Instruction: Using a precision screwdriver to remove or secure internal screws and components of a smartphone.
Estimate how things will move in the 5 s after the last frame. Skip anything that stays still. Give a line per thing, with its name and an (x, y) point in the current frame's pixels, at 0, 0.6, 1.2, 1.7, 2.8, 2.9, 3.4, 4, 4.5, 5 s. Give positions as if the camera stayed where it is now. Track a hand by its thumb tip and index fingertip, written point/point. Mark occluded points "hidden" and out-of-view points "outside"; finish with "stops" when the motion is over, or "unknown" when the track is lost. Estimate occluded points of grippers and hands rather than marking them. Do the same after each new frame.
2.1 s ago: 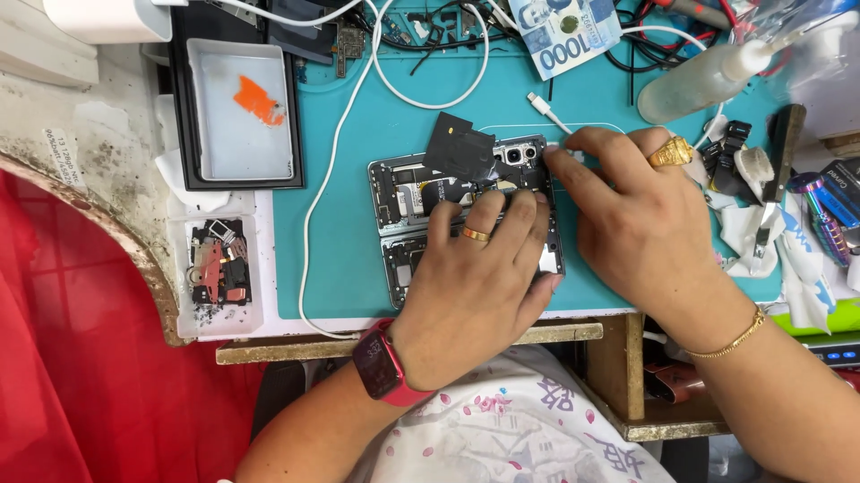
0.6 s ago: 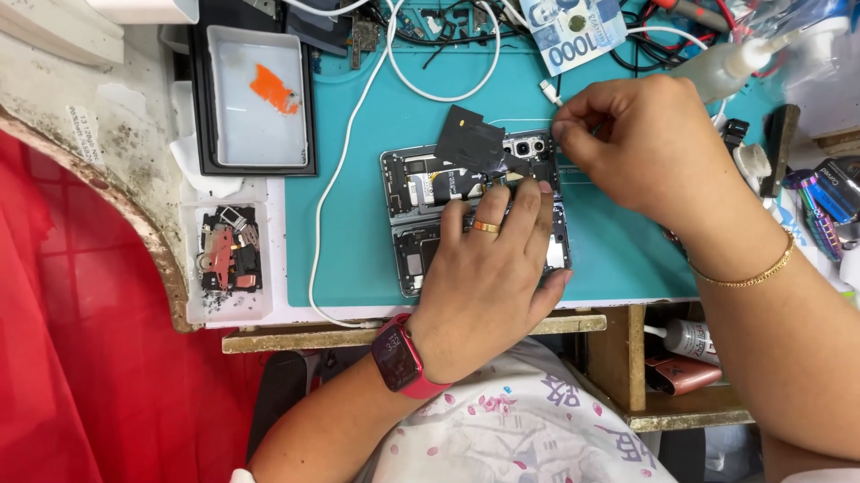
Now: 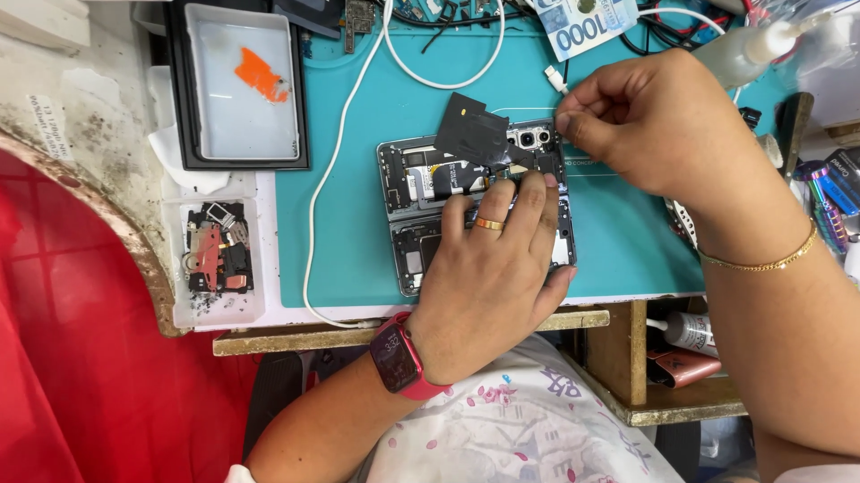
black wireless charging coil sheet: (472, 130) (472, 130) (472, 130) (472, 130) (485, 128) (486, 128) (476, 127) (490, 122) (551, 111) (593, 119)
left hand: (572, 267)/(550, 184) (572, 266)/(543, 188) (464, 211)/(461, 191) (476, 203)/(476, 178) (504, 179)/(473, 127) (504, 179)/(470, 128) (450, 149)/(458, 95) (489, 147)/(462, 57) (525, 170)/(527, 94) (469, 210)/(493, 194)
right hand: (566, 123)/(562, 130) (567, 119)/(567, 126) (607, 214)/(588, 221) (582, 229)/(556, 229) (575, 222)/(562, 228) (570, 222)/(557, 229) (596, 218)/(585, 235) (588, 214)/(591, 223) (535, 153)/(578, 82) (572, 157)/(639, 98)

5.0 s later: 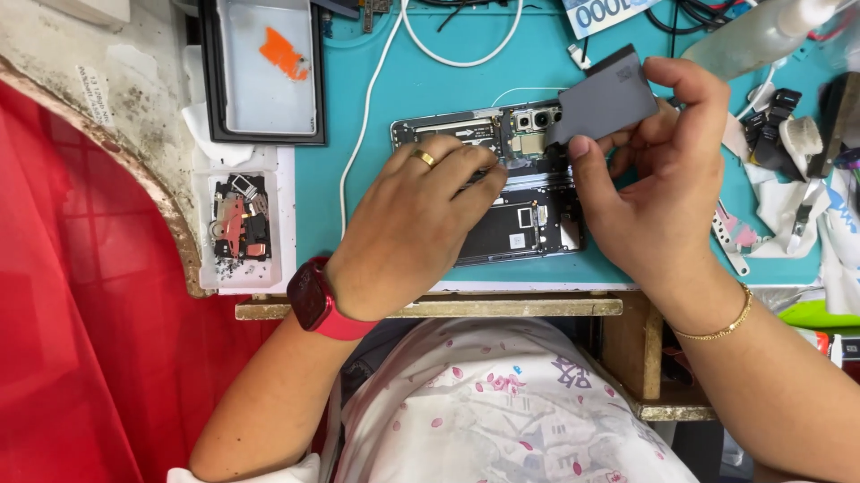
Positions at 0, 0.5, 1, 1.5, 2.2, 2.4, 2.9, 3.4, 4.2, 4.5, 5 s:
black wireless charging coil sheet: (603, 98) (551, 80) (548, 77) (500, 96) (487, 125) (486, 127) (488, 128) (492, 129) (482, 142) stops
left hand: (473, 189)/(498, 174) (478, 195)/(485, 194) (474, 184)/(496, 182) (470, 147)/(485, 141) (479, 153)/(510, 120) (499, 162)/(508, 154) (505, 158)/(483, 171) (511, 156)/(493, 167) (482, 158)/(464, 159) (512, 153)/(463, 163) (516, 148)/(462, 165)
right hand: (580, 138)/(649, 75) (586, 179)/(610, 168) (567, 197)/(550, 207) (619, 191)/(599, 203) (625, 197)/(605, 190) (620, 187)/(601, 186) (616, 188)/(584, 188) (548, 153)/(545, 148) (582, 159)/(577, 155) (594, 173)/(581, 169) (589, 193)/(562, 195)

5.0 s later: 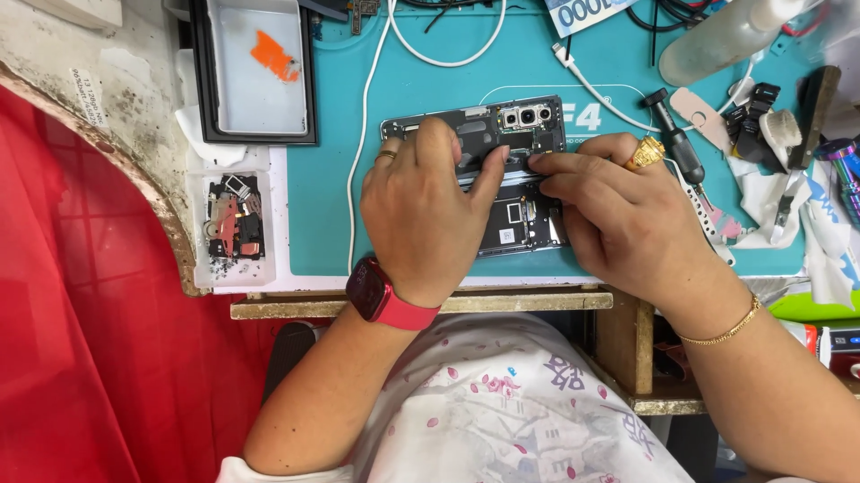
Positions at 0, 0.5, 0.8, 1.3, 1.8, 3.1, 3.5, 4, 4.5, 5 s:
left hand: (502, 146)/(449, 163) (503, 149)/(447, 163) (503, 149)/(447, 163) (505, 147)/(447, 157) (492, 146)/(447, 159) (460, 213)/(474, 167) (465, 197)/(491, 133) (466, 178)/(491, 118) (476, 170)/(496, 106) (483, 191)/(497, 124)
right hand: (573, 188)/(547, 191) (563, 184)/(544, 188) (562, 190)/(544, 195) (560, 165)/(527, 172) (565, 177)/(539, 187) (559, 195)/(544, 202) (540, 199)/(522, 204) (550, 202)/(528, 207) (550, 200)/(530, 206) (570, 192)/(552, 195)

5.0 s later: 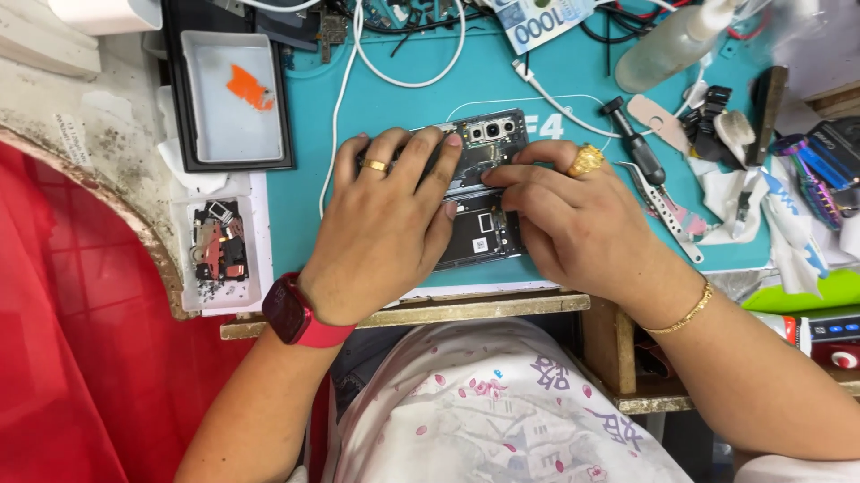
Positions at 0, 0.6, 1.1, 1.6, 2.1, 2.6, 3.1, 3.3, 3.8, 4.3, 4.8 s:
left hand: (450, 202)/(458, 139) (490, 230)/(488, 166) (490, 226)/(488, 167) (516, 254)/(490, 170) (499, 255)/(459, 190) (491, 252)/(457, 188) (491, 253)/(457, 191) (489, 255)/(457, 191) (482, 215)/(461, 157) (494, 250)/(464, 152) (443, 265)/(416, 190)
right hand: (530, 200)/(514, 204) (546, 181)/(527, 188) (586, 172)/(563, 187) (595, 170)/(563, 182) (607, 144)/(534, 119) (598, 145)/(527, 117) (591, 151)/(521, 119) (589, 149)/(522, 120) (545, 116)/(533, 115) (528, 112)/(527, 116) (542, 51)/(544, 13)

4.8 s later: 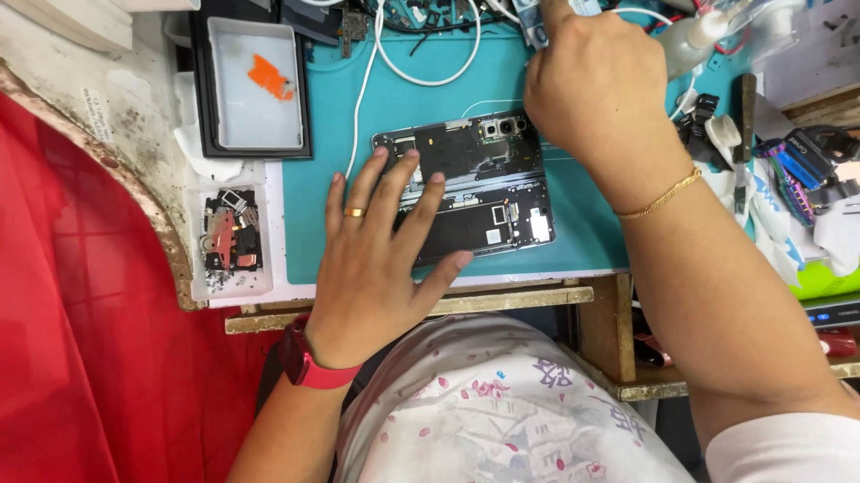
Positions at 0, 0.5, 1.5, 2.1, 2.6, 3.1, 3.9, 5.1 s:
black precision screwdriver: (654, 123) (654, 123) (696, 135) (729, 176) (403, 116) (235, 63) (291, 45) (606, 178)
left hand: (468, 252)/(442, 179) (450, 235)/(439, 183) (447, 238)/(442, 193) (418, 238)/(416, 200) (370, 231)/(372, 207) (364, 208)/(296, 157) (324, 218)/(306, 180) (516, 212)/(509, 201)
right hand: (555, 56)/(557, 22) (639, 480)/(577, 457) (696, 169)/(700, 156) (721, 208)/(702, 182) (431, 140)/(462, 68) (290, 74)/(265, 38) (331, 53)/outside (599, 206)/(643, 175)

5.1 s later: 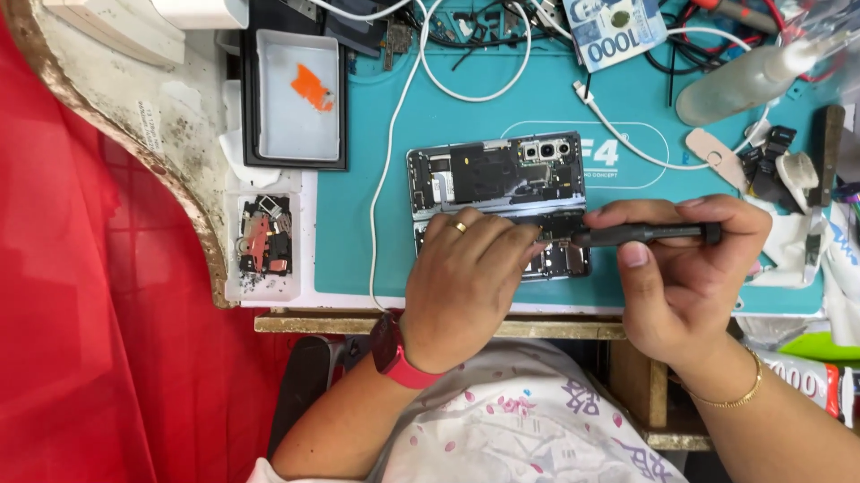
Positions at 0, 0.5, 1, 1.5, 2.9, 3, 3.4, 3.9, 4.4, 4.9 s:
black precision screwdriver: (638, 233) (664, 221) (658, 225) (630, 229) (624, 180) (618, 173) (626, 171) (643, 169) (636, 172) (653, 183)
left hand: (541, 245)/(535, 232) (530, 237)/(523, 239) (532, 237)/(521, 239) (526, 237)/(526, 229) (520, 227)/(515, 221) (515, 228)/(516, 222) (531, 178)/(518, 180) (534, 189)/(529, 185) (531, 182)/(527, 191) (543, 206)/(534, 206)
right hand: (632, 250)/(686, 223) (664, 226)/(719, 215) (653, 239)/(708, 203) (631, 245)/(679, 220) (599, 192)/(649, 150) (615, 183)/(636, 127) (598, 183)/(646, 128) (596, 182)/(661, 138) (610, 183)/(672, 138) (623, 191)/(685, 166)

